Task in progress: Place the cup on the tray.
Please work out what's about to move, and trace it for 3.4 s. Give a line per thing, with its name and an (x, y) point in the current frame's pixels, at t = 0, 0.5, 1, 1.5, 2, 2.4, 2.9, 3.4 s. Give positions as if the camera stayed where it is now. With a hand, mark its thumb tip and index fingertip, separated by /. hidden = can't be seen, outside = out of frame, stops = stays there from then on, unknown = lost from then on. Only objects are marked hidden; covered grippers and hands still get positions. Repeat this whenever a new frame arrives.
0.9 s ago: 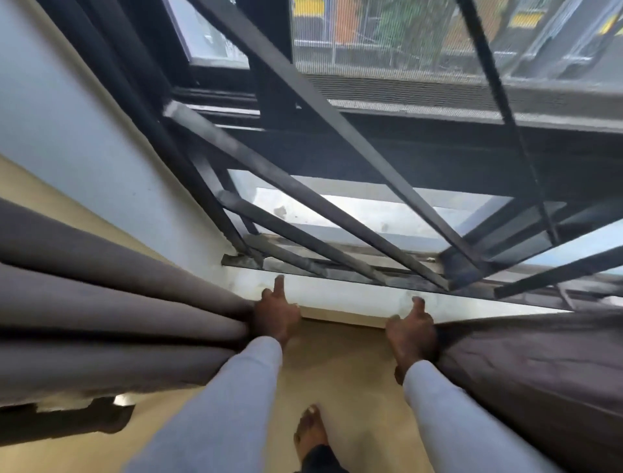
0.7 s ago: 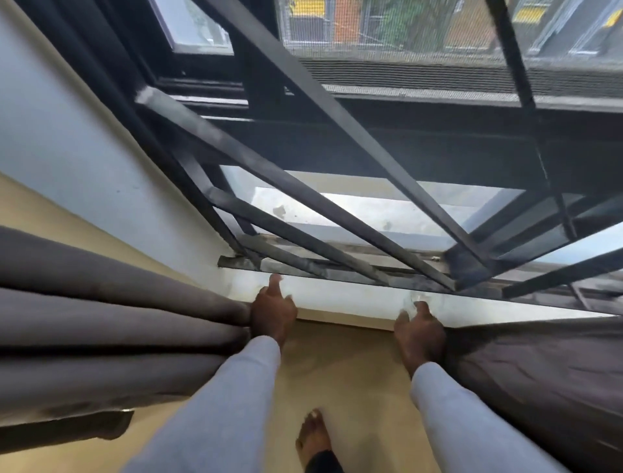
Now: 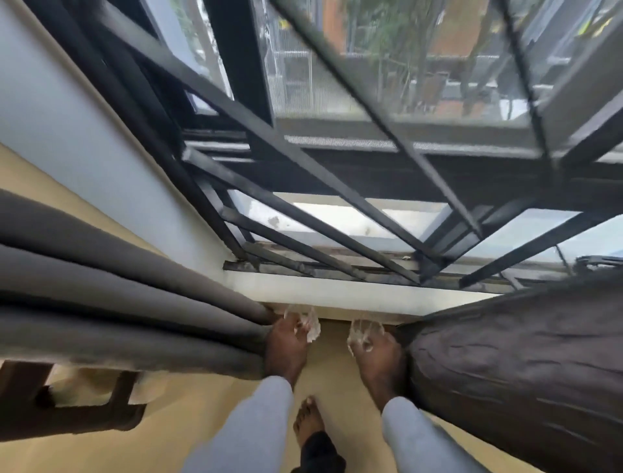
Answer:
clear glass cup: (302, 324) outside hidden hidden outside outside outside outside
clear glass cup: (364, 337) outside hidden hidden outside outside outside outside
left hand: (306, 325)/(308, 320) outside/(298, 455) unknown
right hand: (353, 336)/(364, 340) outside unknown

